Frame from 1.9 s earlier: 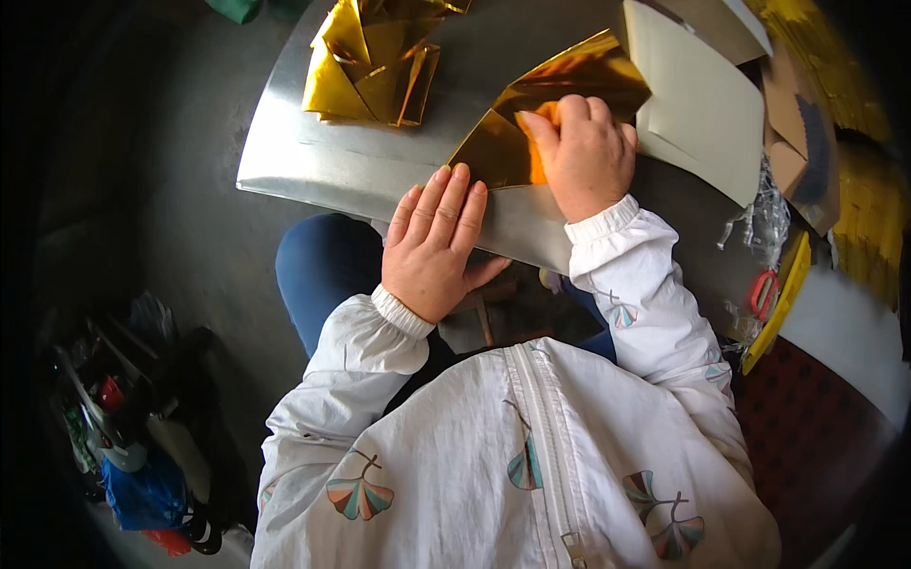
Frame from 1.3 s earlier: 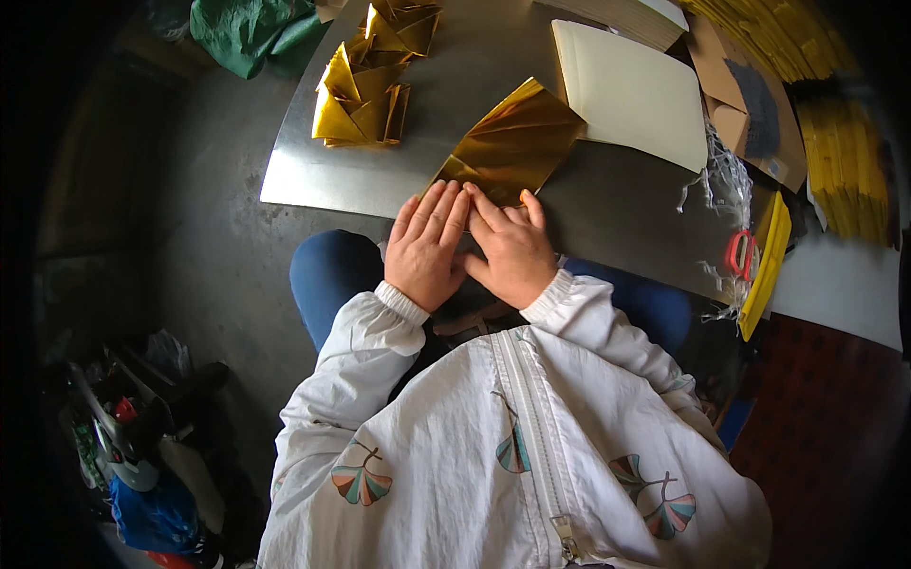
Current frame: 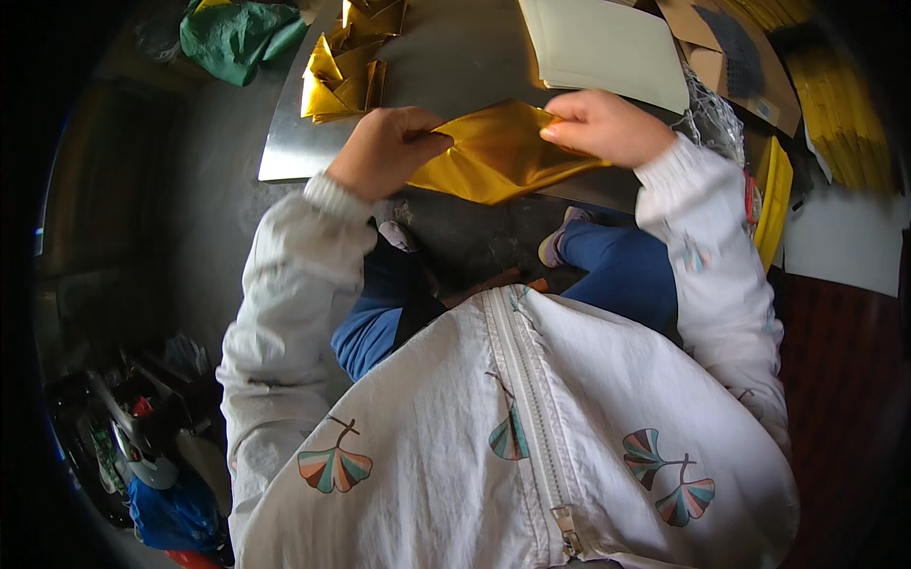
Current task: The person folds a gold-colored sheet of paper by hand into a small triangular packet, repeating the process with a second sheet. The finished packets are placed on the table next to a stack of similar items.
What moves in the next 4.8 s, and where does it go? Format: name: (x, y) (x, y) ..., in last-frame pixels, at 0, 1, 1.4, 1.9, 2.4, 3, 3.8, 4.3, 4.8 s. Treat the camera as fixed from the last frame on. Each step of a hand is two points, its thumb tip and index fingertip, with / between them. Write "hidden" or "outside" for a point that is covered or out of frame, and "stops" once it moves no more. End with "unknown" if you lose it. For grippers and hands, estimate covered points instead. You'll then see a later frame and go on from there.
gold foil paper sheet: (498, 151) (499, 149) (493, 141) (485, 140) (485, 140) (487, 140) (493, 137) (491, 140) (505, 120)
left hand: (441, 146)/(437, 136) (491, 203)/(489, 147) (480, 161)/(474, 143) (462, 159)/(468, 130) (478, 183)/(479, 145) (485, 182)/(478, 140) (504, 195)/(481, 141) (503, 202)/(478, 141) (493, 188)/(479, 136)
right hand: (546, 137)/(566, 143) (519, 194)/(509, 152) (536, 144)/(531, 138) (516, 125)/(529, 126) (507, 123)/(523, 124) (510, 119)/(522, 123) (525, 103)/(541, 95) (496, 167)/(503, 116) (462, 177)/(478, 125)

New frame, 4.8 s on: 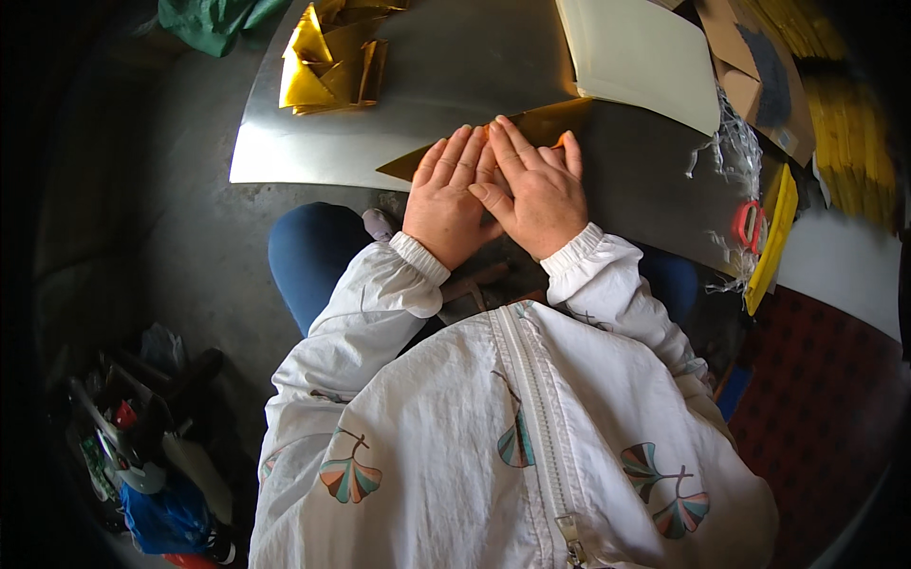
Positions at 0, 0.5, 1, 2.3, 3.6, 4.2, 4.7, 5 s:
gold foil paper sheet: (524, 125) (457, 150) (460, 104) (481, 116) (464, 113) (464, 121) (465, 131) (462, 131)
left hand: (502, 199)/(493, 140) (418, 197)/(415, 143) (450, 214)/(452, 199) (459, 181)/(457, 144) (455, 207)/(476, 179) (478, 233)/(478, 180) (485, 239)/(474, 185) (489, 240)/(469, 181)
right hand: (470, 188)/(492, 126) (471, 188)/(487, 123) (482, 181)/(459, 164) (495, 184)/(501, 187) (486, 158)/(506, 172) (498, 185)/(512, 177) (508, 191)/(514, 177) (504, 183)/(515, 181)

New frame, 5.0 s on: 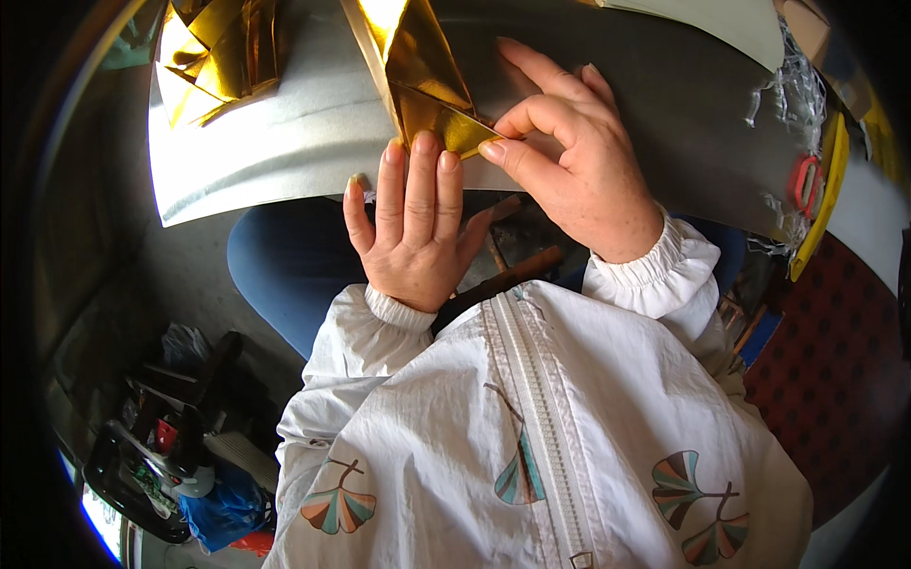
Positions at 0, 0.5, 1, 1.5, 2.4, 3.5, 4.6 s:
gold foil paper sheet: (419, 74) (407, 71) (401, 76) (396, 78) (386, 76) (417, 45) (413, 27)
left hand: (485, 207)/(441, 143) (490, 208)/(433, 143) (484, 205)/(443, 143) (483, 205)/(442, 145) (479, 200)/(444, 146) (462, 202)/(458, 134) (435, 164)/(427, 75)
right hand: (492, 144)/(508, 139) (492, 144)/(507, 137) (492, 206)/(480, 168) (487, 204)/(472, 156) (487, 190)/(470, 150) (482, 201)/(446, 118) (474, 172)/(445, 117)

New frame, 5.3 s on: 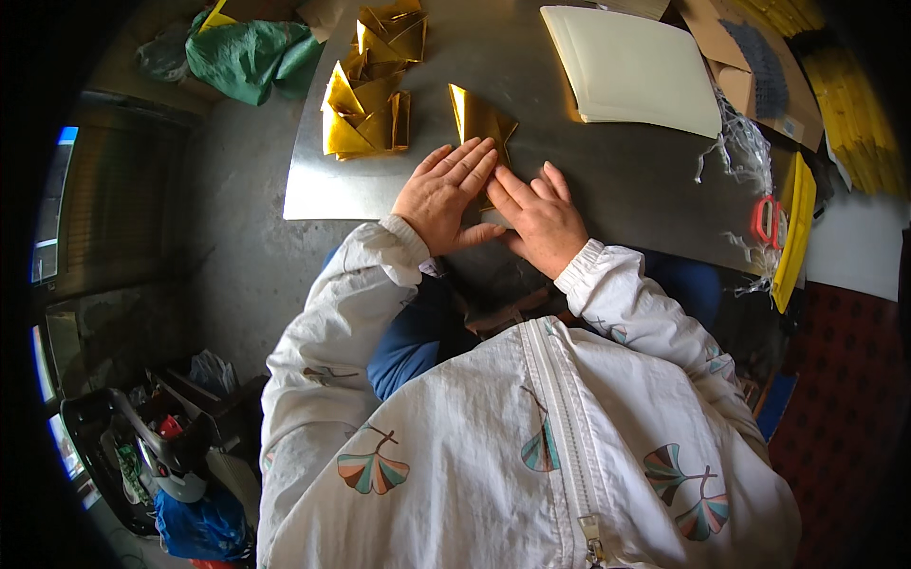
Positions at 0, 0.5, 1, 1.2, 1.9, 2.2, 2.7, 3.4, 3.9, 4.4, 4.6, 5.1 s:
gold foil paper sheet: (484, 128) (482, 127) (497, 204) (464, 141) (489, 152) (495, 173) (494, 173) (489, 149) (490, 147) stops
left hand: (500, 227)/(492, 150) (491, 230)/(492, 153) (473, 222)/(484, 197) (450, 159)/(458, 151) (485, 145)/(483, 115) (493, 177)/(498, 130) unknown
right hand: (505, 230)/(490, 180) (501, 227)/(492, 186) (522, 221)/(507, 185) (518, 197)/(506, 167) (499, 161)/(513, 165) (500, 152)/(513, 151) (517, 210)/(499, 178) (512, 232)/(502, 176) (515, 226)/(505, 184) (519, 174)/(518, 168) (513, 164)/(515, 163) (510, 163)/(522, 174)

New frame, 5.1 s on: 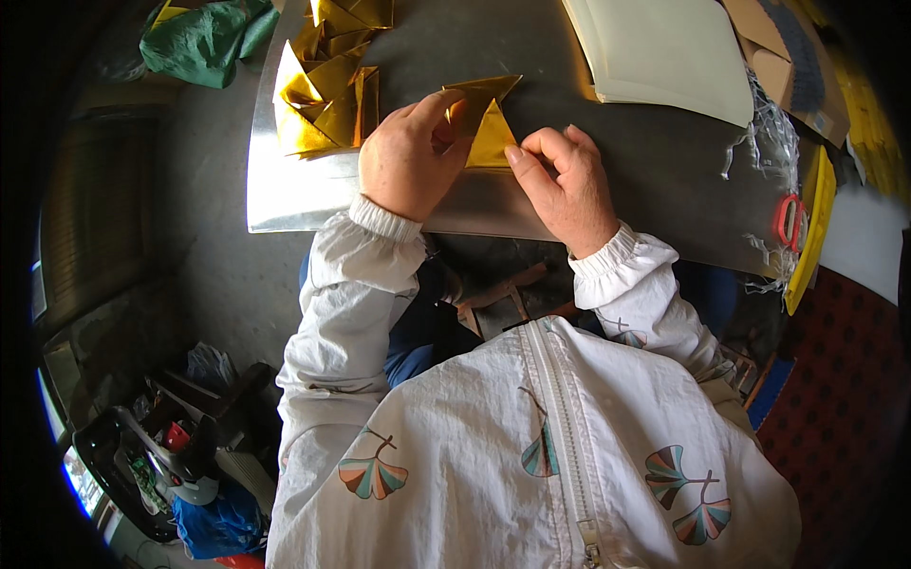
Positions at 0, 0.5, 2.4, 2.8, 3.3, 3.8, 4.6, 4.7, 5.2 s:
left hand: (465, 133)/(456, 98) (469, 128)/(460, 97) (461, 125)/(454, 97) (451, 164)/(444, 157) (456, 165)/(407, 116) (454, 172)/(413, 120) (456, 176)/(431, 131) (457, 176)/(433, 135) (461, 178)/(436, 140)
right hand: (508, 151)/(522, 164) (508, 154)/(522, 170) (483, 127)/(513, 145) (481, 120)/(520, 145) (478, 120)/(515, 148) (478, 122)/(513, 150) (473, 134)/(499, 148) (473, 135)/(499, 148) (525, 188)/(542, 158)

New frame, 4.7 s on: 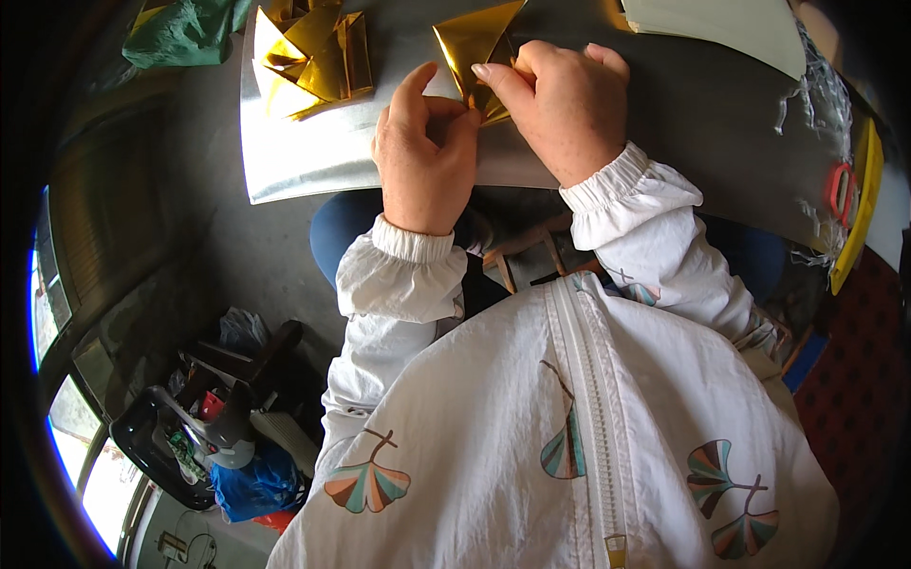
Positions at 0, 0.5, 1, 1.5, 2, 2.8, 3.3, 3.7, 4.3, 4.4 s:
gold foil paper sheet: (477, 55) (488, 63) (485, 61) (487, 60) (488, 60) (497, 63) (499, 106) (487, 139) (498, 188) (499, 192)
left hand: (470, 119)/(438, 76) (475, 121)/(442, 81) (470, 121)/(436, 80) (471, 124)/(436, 80) (467, 121)/(447, 87) (459, 127)/(441, 92) (477, 151)/(499, 125) (479, 213)/(507, 186) (487, 264)/(517, 228) (490, 269)/(518, 226)
right hand: (484, 72)/(518, 85) (549, 130)/(568, 95) (525, 105)/(543, 101) (532, 98)/(550, 106) (535, 89)/(549, 100) (544, 82)/(563, 92) (555, 119)/(560, 142) (549, 169)/(552, 180) (539, 214)/(541, 225) (538, 213)/(545, 227)

